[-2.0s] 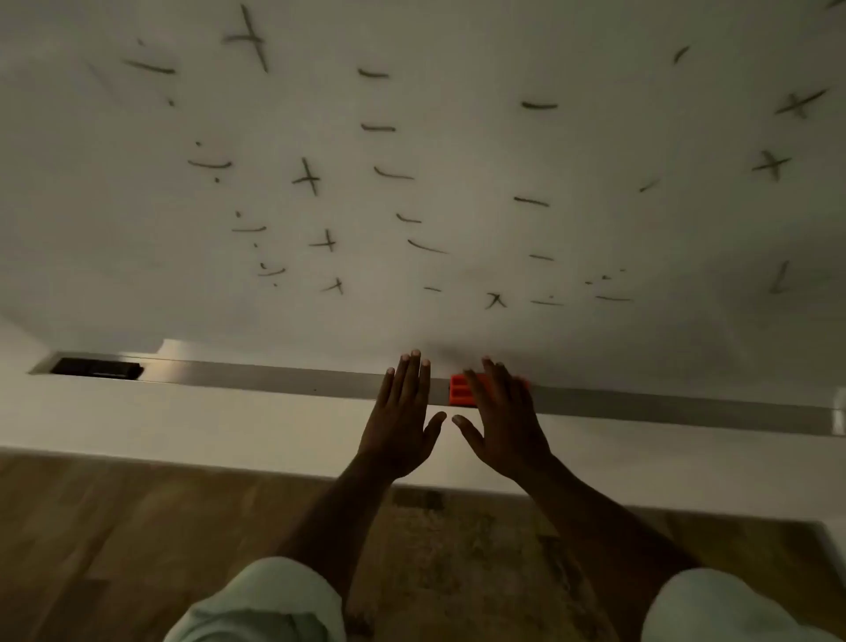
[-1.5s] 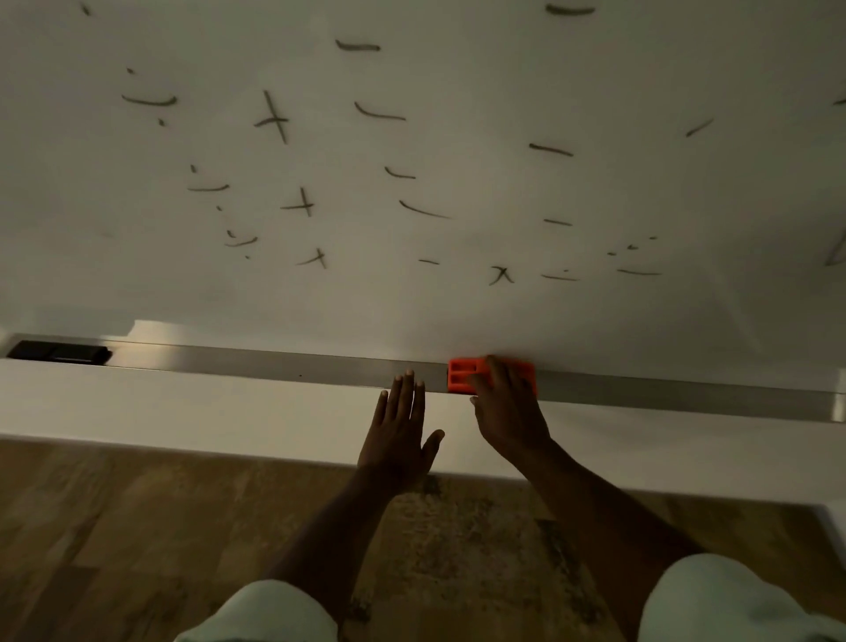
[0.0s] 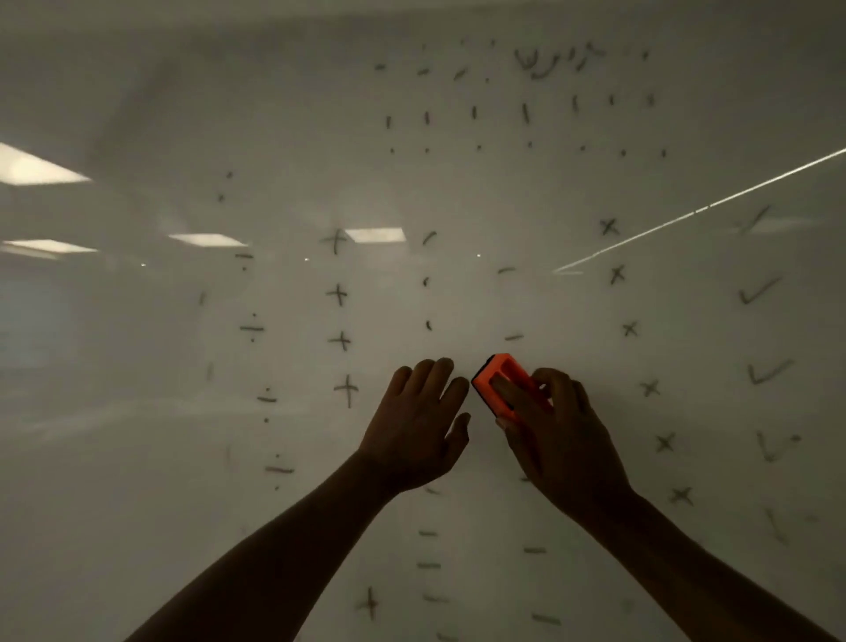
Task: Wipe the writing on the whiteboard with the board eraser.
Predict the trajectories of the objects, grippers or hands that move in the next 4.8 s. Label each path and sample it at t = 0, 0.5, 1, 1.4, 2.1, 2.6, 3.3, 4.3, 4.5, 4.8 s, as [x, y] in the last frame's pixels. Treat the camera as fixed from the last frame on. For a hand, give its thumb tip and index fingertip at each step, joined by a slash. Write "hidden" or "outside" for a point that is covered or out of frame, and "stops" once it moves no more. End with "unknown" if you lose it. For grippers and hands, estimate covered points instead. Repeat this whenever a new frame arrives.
red board eraser: [516, 394] [497, 227] [421, 238] [393, 164] [431, 42] [452, 46] [487, 147] [578, 76] [648, 59] [678, 129]
left hand: [461, 417]/[456, 385] [410, 228]/[389, 179] [350, 174]/[345, 132] [342, 178]/[337, 138] [338, 183]/[331, 159] [338, 184]/[330, 157] [433, 174]/[428, 125] [483, 177]/[447, 123] [486, 180]/[449, 125] [477, 188]/[451, 134]
right hand: [507, 419]/[507, 376] [484, 238]/[488, 199] [422, 261]/[393, 233] [389, 193]/[371, 147] [401, 64]/[409, 18] [431, 62]/[451, 13] [500, 162]/[497, 109] [605, 83]/[595, 34] [610, 97]/[627, 44] [668, 150]/[680, 98]

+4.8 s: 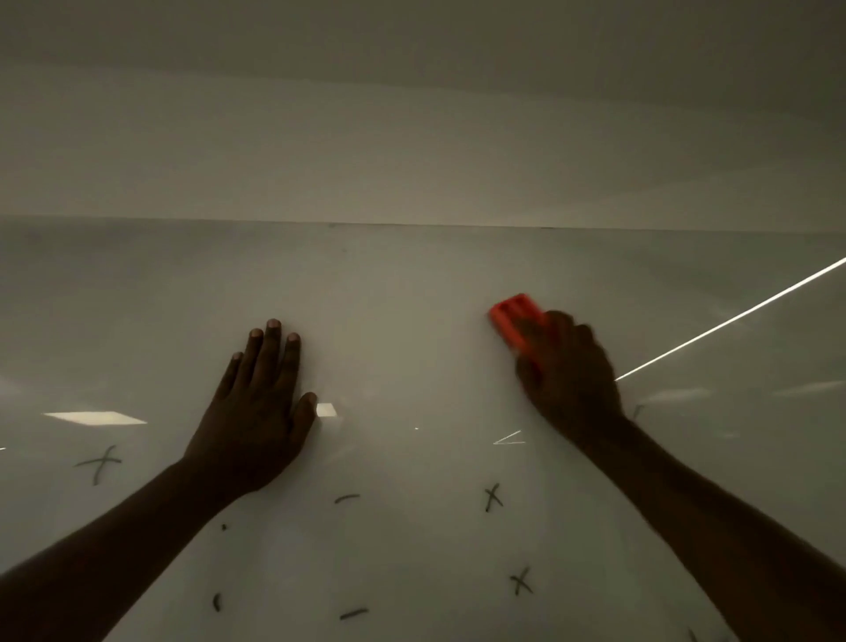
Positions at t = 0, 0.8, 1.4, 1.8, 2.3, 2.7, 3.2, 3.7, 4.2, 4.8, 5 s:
red board eraser: [529, 332] [342, 257] [386, 247] [393, 401] [336, 465] [190, 524] [55, 470] outside outside [28, 441] outside
left hand: [309, 394]/[288, 333] [266, 357]/[235, 298] [248, 364]/[230, 298] [257, 366]/[230, 309] [250, 390]/[230, 332] [100, 425]/[108, 367] outside outside outside stops
right hand: [522, 353]/[521, 306] [328, 279]/[335, 232] [364, 261]/[377, 219] [386, 436]/[383, 380] [332, 490]/[333, 430] [207, 536]/[175, 471] [76, 495]/[14, 451] outside outside [6, 472]/[15, 407] outside

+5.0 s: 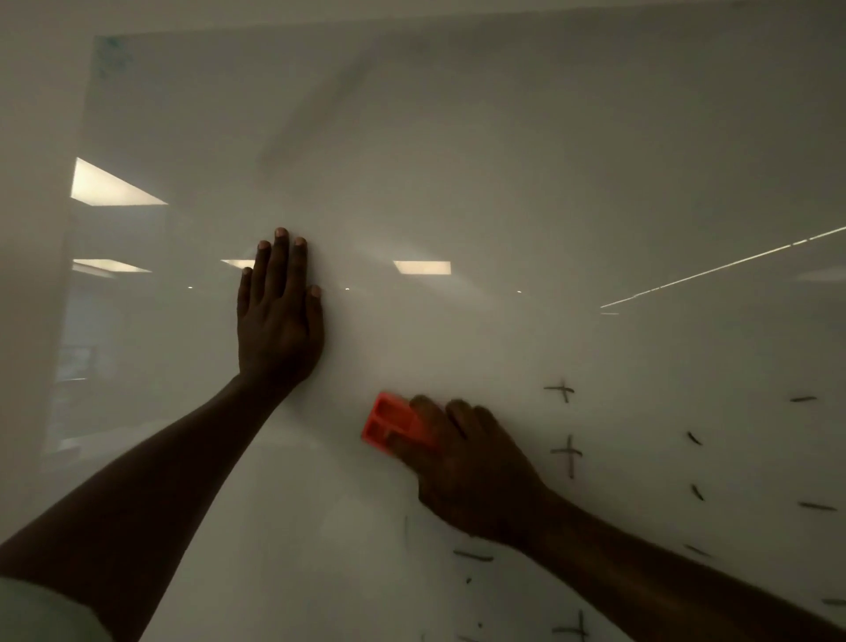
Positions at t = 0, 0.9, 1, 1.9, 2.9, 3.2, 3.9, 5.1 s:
red board eraser: [414, 433] [763, 324] [762, 339] [785, 418] outside outside outside outside
left hand: [307, 287]/[291, 243] [489, 291]/[489, 238] [490, 296]/[488, 239] [680, 330]/[676, 277] outside/[834, 265] outside/[841, 261] outside/[841, 260] [666, 342]/[665, 297]
right hand: [421, 467]/[388, 420] [733, 334]/[766, 303] [726, 341]/[784, 314] [797, 428]/[802, 382] outside outside outside outside

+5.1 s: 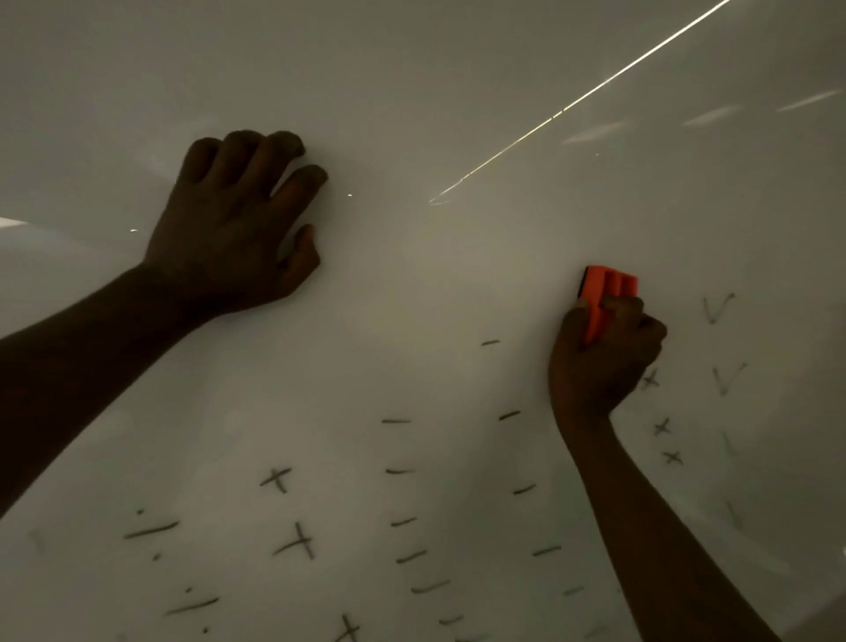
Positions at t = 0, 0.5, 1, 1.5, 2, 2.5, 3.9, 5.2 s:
red board eraser: [607, 311] [288, 409] [550, 371] [252, 474] [365, 399] [184, 500] outside [421, 486]
left hand: [307, 218]/[297, 160] [301, 226]/[291, 169] [301, 222]/[287, 172] [301, 228]/[291, 178] [109, 315]/[94, 255] [104, 314]/[97, 255] [322, 404]/[343, 353] [326, 398]/[341, 356]
right hand: [575, 312]/[601, 310] [253, 422]/[271, 394] [522, 373]/[550, 360] [217, 488]/[236, 458] [313, 413]/[343, 397] [156, 520]/[159, 489] outside [372, 494]/[404, 477]

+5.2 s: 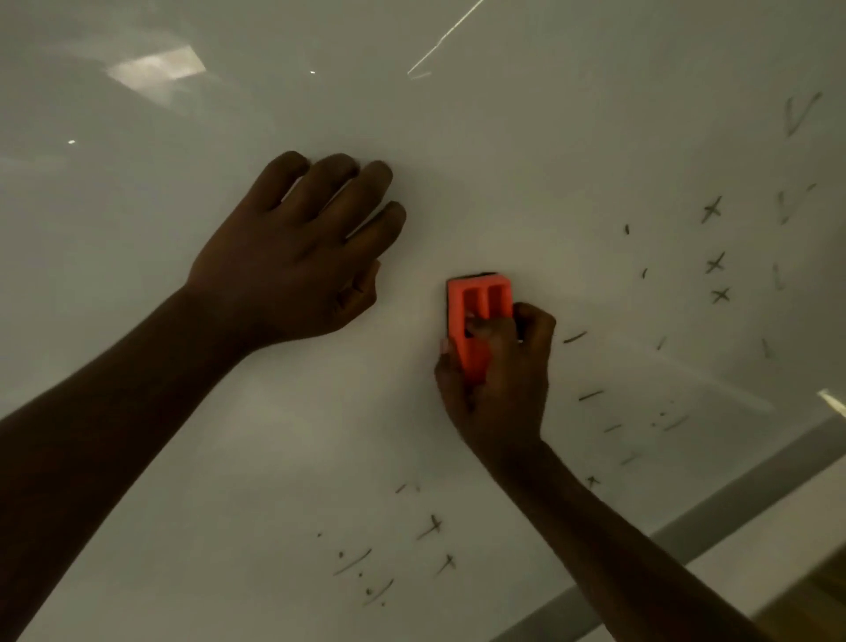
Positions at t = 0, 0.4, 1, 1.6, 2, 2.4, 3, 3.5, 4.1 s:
red board eraser: [481, 334] [462, 463] [408, 539] [364, 535] [446, 560] [450, 602] [532, 469] [549, 517] [572, 532]
left hand: [367, 242]/[377, 190] [376, 318]/[385, 268] [381, 358]/[391, 309] [387, 366]/[396, 314] [389, 372]/[400, 318] [405, 389]/[440, 318] [410, 390]/[444, 318] [414, 387]/[446, 315] [418, 385]/[446, 313]
right hand: [429, 347]/[461, 327] [435, 461]/[461, 442] [387, 517]/[421, 506] [333, 537]/[368, 522] [442, 532]/[461, 532] [455, 574]/[473, 574] [526, 449]/[549, 452] [566, 494]/[584, 504] [591, 511]/[603, 523]

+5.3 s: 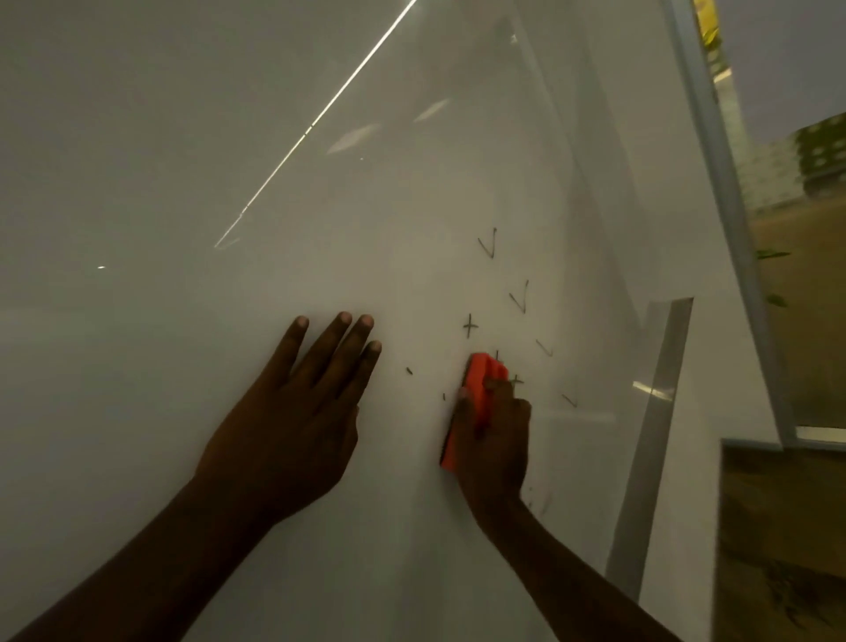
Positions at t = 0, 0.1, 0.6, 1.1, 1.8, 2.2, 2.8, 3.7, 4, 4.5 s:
red board eraser: [475, 410] [426, 412] [443, 401] [459, 339] [492, 246] [509, 256] [525, 343] [595, 411] [577, 444] [558, 466]
left hand: [353, 405]/[364, 336] [353, 403]/[366, 337] [357, 402]/[364, 334] [359, 402]/[367, 339] [428, 248]/[416, 201] [469, 242]/[456, 200] [475, 243]/[470, 197] [529, 305]/[524, 268] stops
right hand: [463, 393]/[495, 375] [408, 412]/[434, 374] [427, 397]/[453, 365] [441, 328]/[472, 306] [485, 247]/[498, 220] [498, 244]/[518, 226] [513, 343]/[517, 326] [589, 392]/[605, 396] [566, 443]/[570, 429] [552, 467]/[563, 446]

